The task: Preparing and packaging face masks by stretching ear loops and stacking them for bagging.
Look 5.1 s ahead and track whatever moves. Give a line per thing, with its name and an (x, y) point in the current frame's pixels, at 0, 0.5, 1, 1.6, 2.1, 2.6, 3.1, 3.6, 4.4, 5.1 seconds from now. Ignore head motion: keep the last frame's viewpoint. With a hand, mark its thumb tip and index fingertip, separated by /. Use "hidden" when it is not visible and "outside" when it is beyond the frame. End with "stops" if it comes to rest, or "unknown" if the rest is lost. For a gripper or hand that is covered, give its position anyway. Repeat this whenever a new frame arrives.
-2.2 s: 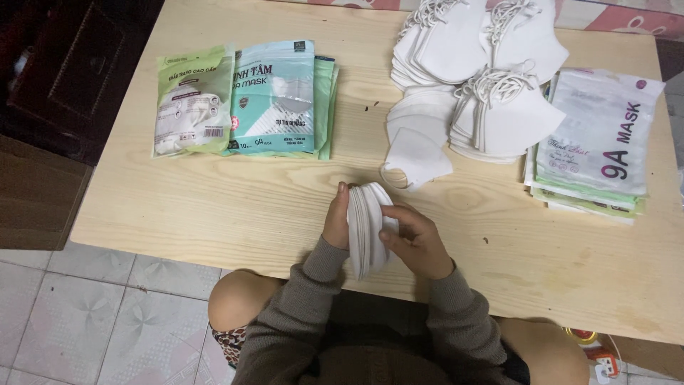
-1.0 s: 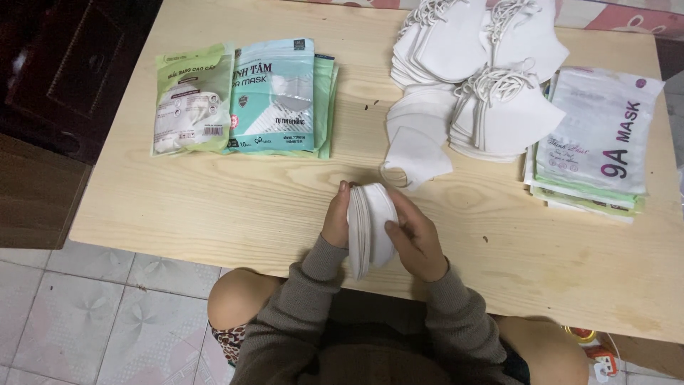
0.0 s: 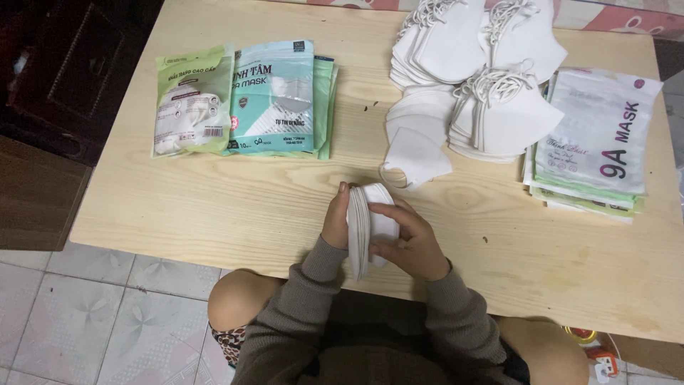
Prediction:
bunch of white face masks: (370, 226) (369, 227) (371, 228) (371, 228) (372, 228) (373, 228) (373, 227) (373, 228) (375, 228) (451, 189)
left hand: (342, 182)/(363, 198) (339, 181)/(366, 197) (342, 184)/(361, 191) (344, 181)/(362, 195) (344, 180)/(362, 194) (344, 181)/(363, 195) (342, 183)/(358, 194) (346, 181)/(366, 192) (347, 185)/(363, 195) (418, 236)/(416, 206)
right hand: (368, 248)/(373, 205) (370, 265)/(375, 201) (375, 237)/(378, 204) (386, 222)/(377, 201) (383, 228)/(385, 195) (377, 234)/(380, 200) (375, 239)/(382, 196) (378, 236)/(379, 203) (380, 228)/(390, 190) (456, 198)/(483, 180)

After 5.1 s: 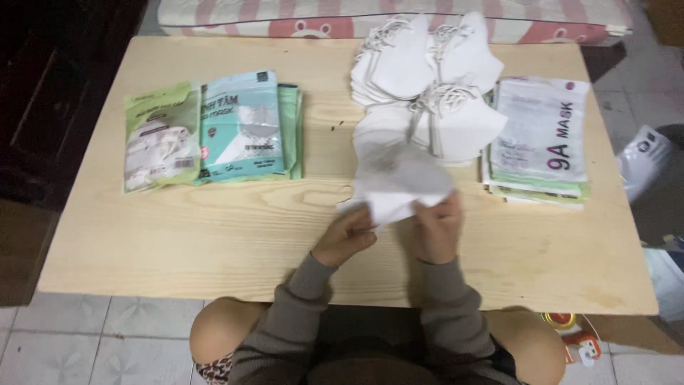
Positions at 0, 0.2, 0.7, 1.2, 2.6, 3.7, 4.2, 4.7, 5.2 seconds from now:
bunch of white face masks: (404, 187) (364, 206) (361, 206) (327, 194) (486, 184) (465, 199) (431, 209) (425, 221) (415, 223)
white 9A MASK plastic bag: (541, 129) (541, 129) (536, 127) (548, 141) (379, 220) (372, 204) (358, 202) (358, 199) (352, 207)
left hand: (382, 234)/(379, 207) (367, 220)/(361, 202) (364, 222)/(366, 212) (344, 211)/(334, 198) (448, 290)/(435, 219) (413, 242)/(409, 227) (396, 226)/(393, 226) (396, 240)/(395, 242) (380, 238)/(382, 242)
right hand: (406, 193)/(428, 175) (379, 218)/(389, 192) (535, 188)/(533, 161) (545, 180)/(549, 181) (481, 197)/(487, 180) (462, 211)/(468, 196) (436, 229)/(434, 218) (428, 239)/(425, 223) (425, 244)/(419, 224)

